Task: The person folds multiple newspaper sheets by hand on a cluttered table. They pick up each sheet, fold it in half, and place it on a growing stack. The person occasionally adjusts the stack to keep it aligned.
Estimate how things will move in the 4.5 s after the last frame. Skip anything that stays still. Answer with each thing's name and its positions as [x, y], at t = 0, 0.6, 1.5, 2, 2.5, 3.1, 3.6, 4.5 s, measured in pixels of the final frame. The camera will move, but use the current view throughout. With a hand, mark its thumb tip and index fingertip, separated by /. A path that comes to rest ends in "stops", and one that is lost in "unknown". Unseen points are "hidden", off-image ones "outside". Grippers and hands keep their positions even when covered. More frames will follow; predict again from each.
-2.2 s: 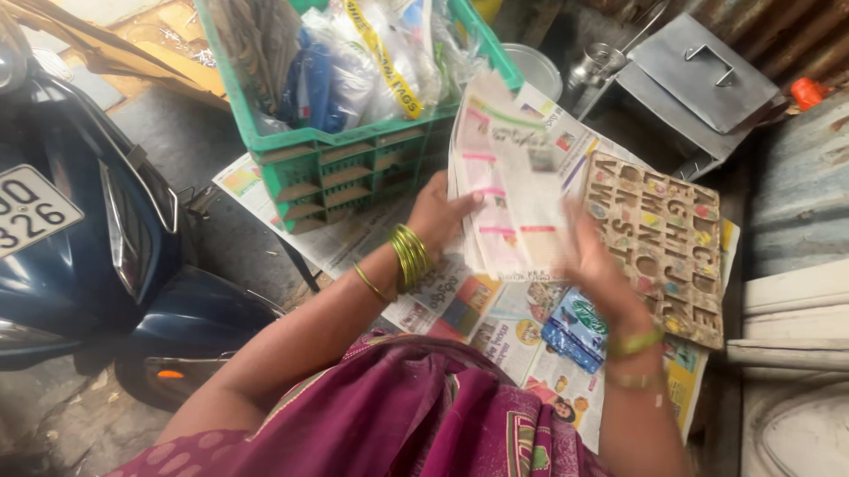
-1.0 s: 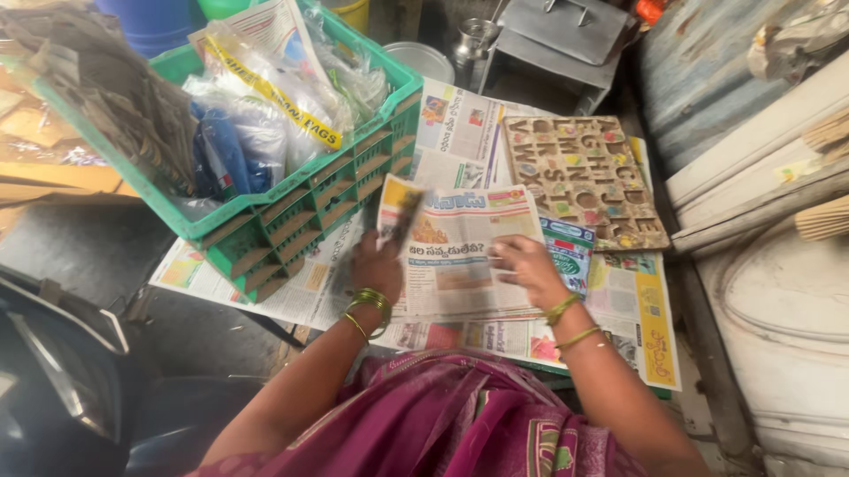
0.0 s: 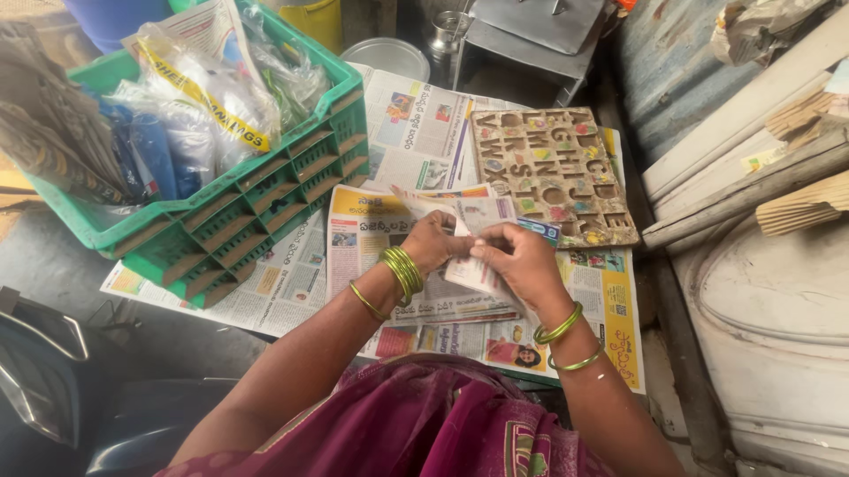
newspaper sheet with blue masthead: [475, 252] [516, 235] [466, 245] [476, 256] [458, 282] [470, 291] [462, 311] [481, 215]
left hand: [477, 242]/[459, 227] [480, 138]/[506, 181] [327, 180]/[340, 199] [349, 221]/[353, 214] [346, 217]/[353, 224] [475, 254]/[475, 244] [455, 282]/[460, 266] [504, 143]/[504, 148]
right hand: [474, 252]/[480, 240] [511, 226]/[520, 189] [607, 282]/[608, 284] [608, 273]/[611, 264] [503, 273]/[505, 249] [487, 259]/[489, 255] [475, 284]/[479, 273] [505, 150]/[514, 159]

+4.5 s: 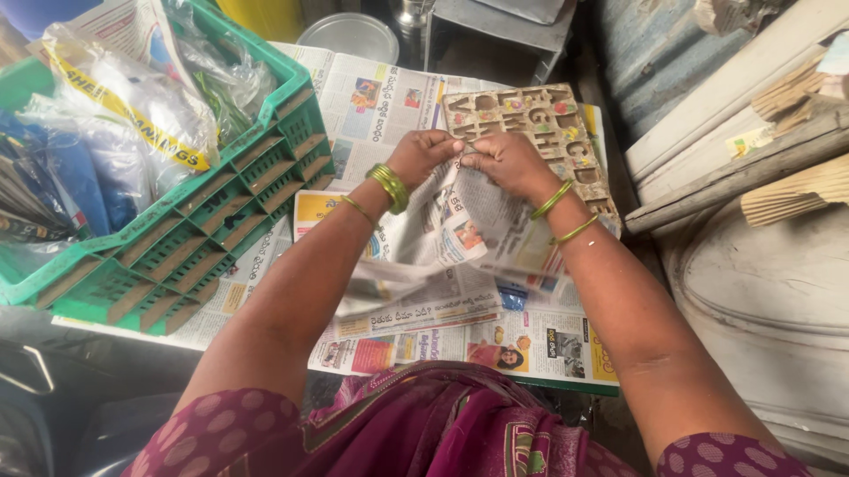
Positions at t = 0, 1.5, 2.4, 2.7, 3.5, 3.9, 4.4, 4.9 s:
newspaper sheet with blue masthead: [444, 232] [482, 189] [460, 243] [470, 231] [445, 263] [524, 229] [616, 250] [616, 250]
newspaper piece with green triangle: hidden hidden hidden hidden hidden [254, 413] [330, 302] [433, 267]
left hand: [463, 153]/[464, 158] [452, 203]/[436, 183] [443, 193]/[439, 182] [304, 227]/[307, 225] [277, 324]/[275, 333] [105, 441]/[130, 428] [284, 214]/[306, 208] [332, 219]/[333, 221]
right hand: [464, 162]/[476, 168] [536, 225]/[532, 232] [507, 224]/[503, 229] [627, 210]/[641, 203] [439, 230]/[416, 195] [427, 225]/[415, 200] [377, 289]/[363, 275] [524, 269]/[526, 256]

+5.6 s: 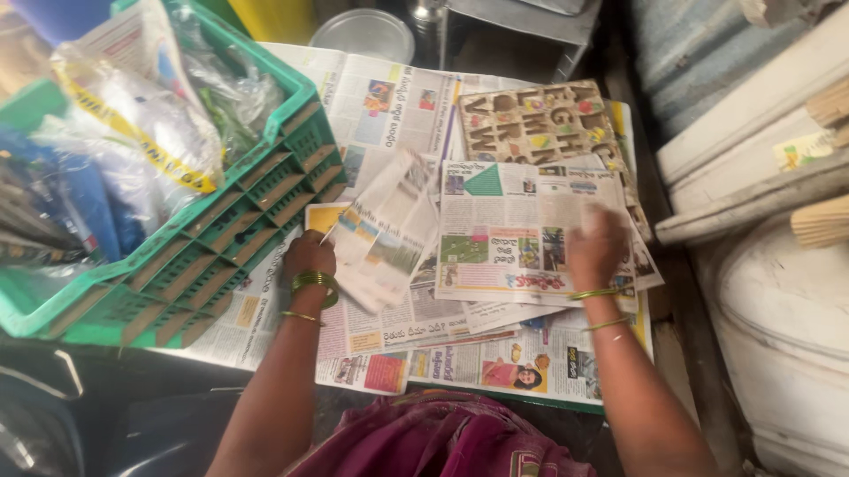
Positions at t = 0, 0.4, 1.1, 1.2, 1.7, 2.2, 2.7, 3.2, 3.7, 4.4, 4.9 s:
newspaper piece with green triangle: [531, 232] [486, 185] stops
newspaper piece with lungs picture: [385, 232] [365, 189] [491, 294] [491, 297] [524, 283] [528, 290] [529, 281] [532, 287] [504, 299] [452, 286] [446, 286]
left hand: [334, 239]/[321, 232] [317, 269]/[323, 268] [443, 288]/[442, 270] [437, 289]/[433, 271] [466, 313]/[428, 273] [449, 295]/[410, 267] [451, 283]/[429, 264] [446, 277]/[439, 278] [479, 264]/[469, 274] [409, 263]/[405, 265] [275, 292]/[272, 284]
right hand: [571, 230]/[585, 210] [420, 233]/[410, 236] [533, 255]/[523, 254] [560, 252]/[546, 254] [617, 253]/[622, 253] [477, 317]/[485, 275] [484, 319]/[488, 276] [484, 318]/[488, 280] [468, 283]/[472, 280] [473, 261]/[467, 264] [546, 206]/[541, 196]

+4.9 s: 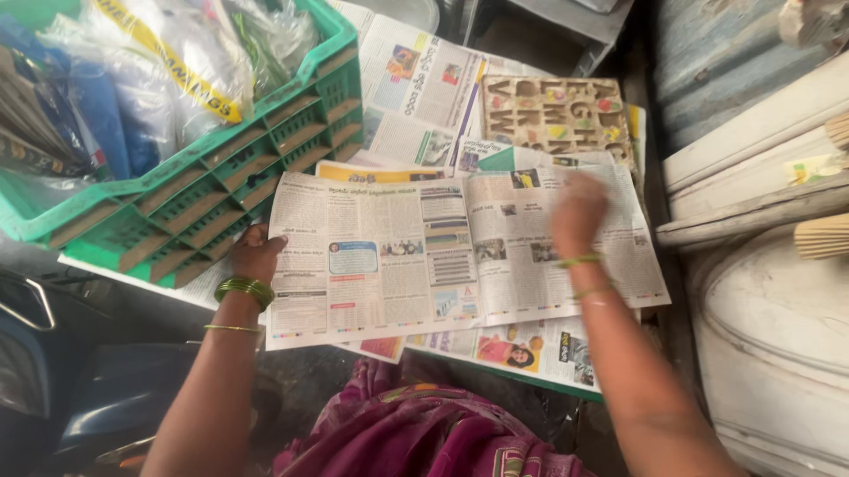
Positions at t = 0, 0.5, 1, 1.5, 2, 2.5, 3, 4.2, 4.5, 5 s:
newspaper sheet with blue masthead: hidden hidden hidden hidden hidden hidden [537, 226] [556, 196] [540, 136] [593, 155]
newspaper piece with lungs picture: [464, 252] [463, 266] [549, 257] [561, 263] [561, 263] [561, 263] hidden hidden hidden hidden
newspaper piece with blue box: hidden hidden [249, 347] [398, 262] [537, 250] [563, 248] hidden hidden hidden hidden
left hand: [285, 237]/[282, 230] [266, 277]/[259, 281] [108, 368]/[123, 358] [324, 215]/[367, 196] [447, 217]/[449, 216] [490, 221]/[461, 201] [475, 209]/[464, 201] [515, 244]/[487, 181] [498, 230]/[472, 186] [343, 243]/[314, 226]
right hand: [570, 188]/[566, 177] [459, 201]/[444, 182] [464, 218]/[451, 191] [412, 282]/[416, 243] [629, 254]/[636, 250] [648, 251]/[668, 243] [506, 265]/[515, 256] [547, 245]/[556, 222] [557, 213]/[568, 206] [581, 196]/[607, 173]

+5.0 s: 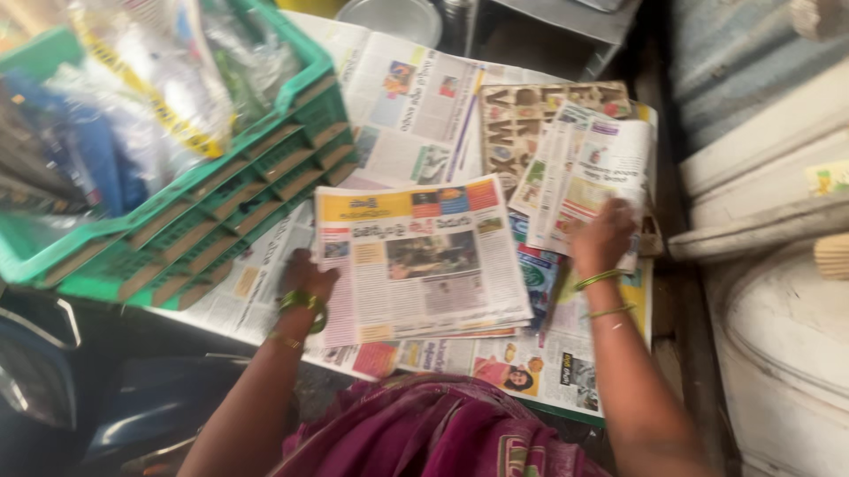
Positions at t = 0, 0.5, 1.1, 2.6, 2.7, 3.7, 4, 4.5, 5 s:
newspaper sheet with blue masthead: [590, 179] [569, 217] stops
newspaper sheet with yellow masthead: [422, 258] [384, 270] [464, 223] [456, 292] [446, 313] [426, 322] [404, 327] [593, 309] [515, 260]
folded newspaper piece with beige box: hidden hidden hidden hidden hidden hidden hidden [359, 247] [311, 264]
left hand: [336, 272]/[308, 256] [354, 261]/[364, 262] [350, 275]/[315, 245] [294, 216]/[308, 221] [284, 223]/[287, 231] [455, 248]/[454, 246] [432, 254]/[443, 238] [323, 201]/[336, 195] [467, 249]/[459, 235]
right hand: [579, 223]/[605, 199] [357, 279]/[365, 259] [537, 307]/[558, 277] [626, 283]/[623, 266] [620, 276]/[623, 266] [454, 258]/[467, 255] [476, 245]/[479, 247] [651, 300]/[645, 301] [561, 284]/[559, 288]

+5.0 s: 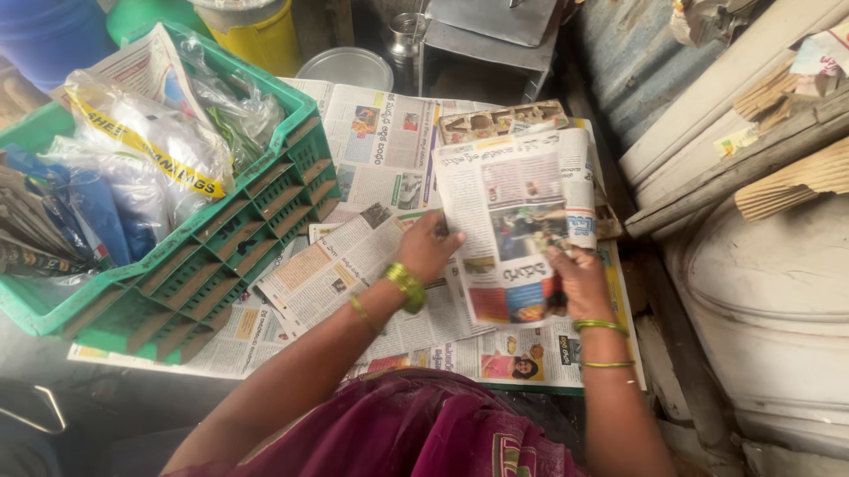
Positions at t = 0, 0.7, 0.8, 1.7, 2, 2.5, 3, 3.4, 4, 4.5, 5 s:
newspaper sheet with yellow masthead: [507, 228] [463, 259] [461, 259] [464, 303] [556, 277] stops
newspaper piece with pink stripe: hidden hidden hidden hidden [380, 365] [273, 427] [394, 258] [417, 282] [412, 298] [500, 190] [544, 148]
left hand: [462, 237]/[451, 229] [491, 220]/[469, 206] [459, 206]/[450, 209] [294, 316]/[285, 320] [283, 383]/[268, 387] [153, 443]/[161, 424] [282, 228]/[319, 213] [354, 262]/[352, 258] [382, 296]/[370, 280] [426, 247]/[426, 240] [478, 256]/[472, 241]
right hand: [548, 252]/[548, 257] [482, 243]/[478, 243] [499, 252]/[500, 252] [466, 257]/[452, 239] [461, 254]/[450, 241] [459, 275]/[458, 241] [484, 288]/[485, 256] [484, 295]/[487, 266] [443, 300]/[457, 285] [530, 213]/[535, 205] [593, 186]/[612, 183]

